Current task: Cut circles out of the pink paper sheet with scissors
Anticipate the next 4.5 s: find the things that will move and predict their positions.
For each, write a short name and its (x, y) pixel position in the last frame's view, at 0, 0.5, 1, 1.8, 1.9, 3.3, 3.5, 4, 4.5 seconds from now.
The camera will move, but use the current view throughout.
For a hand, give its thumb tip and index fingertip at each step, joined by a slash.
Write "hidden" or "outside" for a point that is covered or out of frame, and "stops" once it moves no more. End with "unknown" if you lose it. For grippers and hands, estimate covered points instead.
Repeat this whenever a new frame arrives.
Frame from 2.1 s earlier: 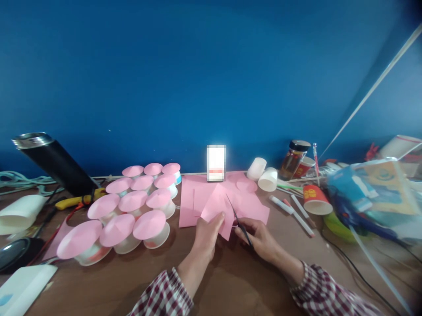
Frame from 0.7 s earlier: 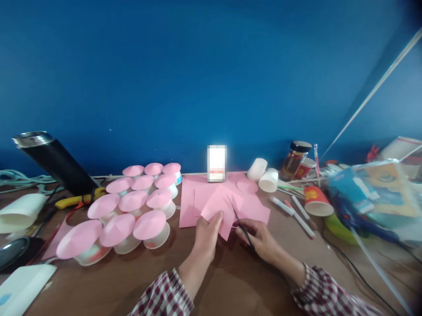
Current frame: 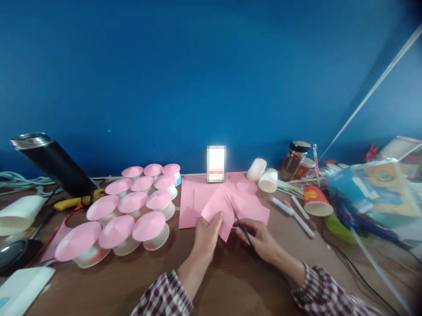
left hand: (224, 211)/(223, 219) (223, 212)/(222, 219) (223, 212)/(222, 217) (222, 211)/(223, 217) (223, 211)/(223, 216) (220, 211)/(216, 216) (219, 211)/(215, 216) (215, 207)/(211, 212) unknown

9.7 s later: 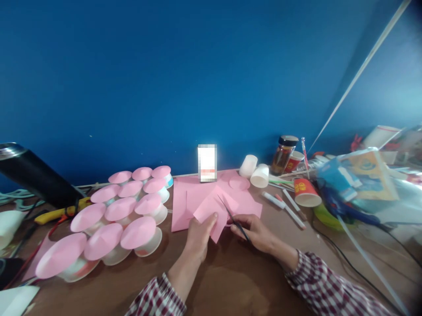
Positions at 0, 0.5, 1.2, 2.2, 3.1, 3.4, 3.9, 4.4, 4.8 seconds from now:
black-handled scissors: (233, 220) (233, 220) (233, 220) (233, 220) (235, 218) (235, 219) (230, 223) (222, 225) (223, 222)
small pink paper sheet: (214, 211) (215, 211) (214, 211) (215, 210) (215, 209) (217, 208) (212, 205) (205, 207) (205, 207)
left hand: (217, 212)/(215, 211) (219, 213)/(217, 211) (219, 213)/(217, 212) (219, 212)/(217, 211) (217, 211)/(217, 212) (234, 224)/(225, 212) (222, 215)/(226, 220) (215, 211)/(214, 210) (216, 212)/(215, 212)
right hand: (231, 227)/(226, 225) (230, 227)/(233, 233) (231, 227)/(226, 226) (230, 227)/(226, 227) (231, 225)/(228, 227) (231, 225)/(230, 230) (221, 225)/(220, 229) (214, 231)/(212, 230) (216, 230)/(213, 226)

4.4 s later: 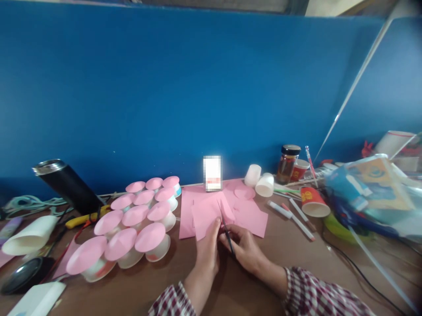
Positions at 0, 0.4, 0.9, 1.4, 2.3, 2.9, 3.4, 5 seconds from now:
black-handled scissors: (226, 232) (227, 230) (227, 228) (227, 229) (228, 227) (227, 228) (227, 226) (232, 225)
right hand: (219, 237)/(217, 237) (220, 237)/(218, 233) (220, 236)/(219, 235) (222, 234)/(219, 233) (222, 234)/(220, 233) (221, 236)/(221, 236) (222, 234)/(220, 234) (226, 232)/(229, 236)

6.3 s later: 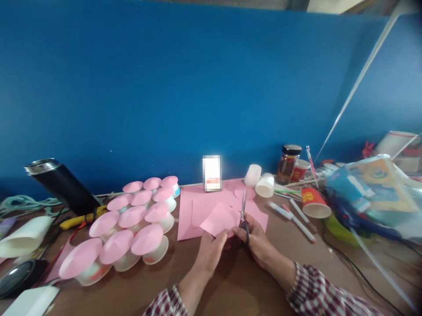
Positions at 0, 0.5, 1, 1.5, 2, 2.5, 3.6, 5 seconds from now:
black-handled scissors: (243, 219) (238, 215) (237, 217) (235, 220) (232, 223) stops
small pink paper sheet: (220, 219) (215, 217) (213, 216) (215, 208) (213, 212) stops
left hand: (229, 227)/(231, 225) (223, 221)/(225, 226) (219, 219)/(217, 223) (225, 212)/(225, 217) stops
right hand: (233, 230)/(234, 218) (225, 225)/(231, 206) (230, 224)/(229, 212) (230, 226)/(225, 219) (227, 230)/(223, 226) stops

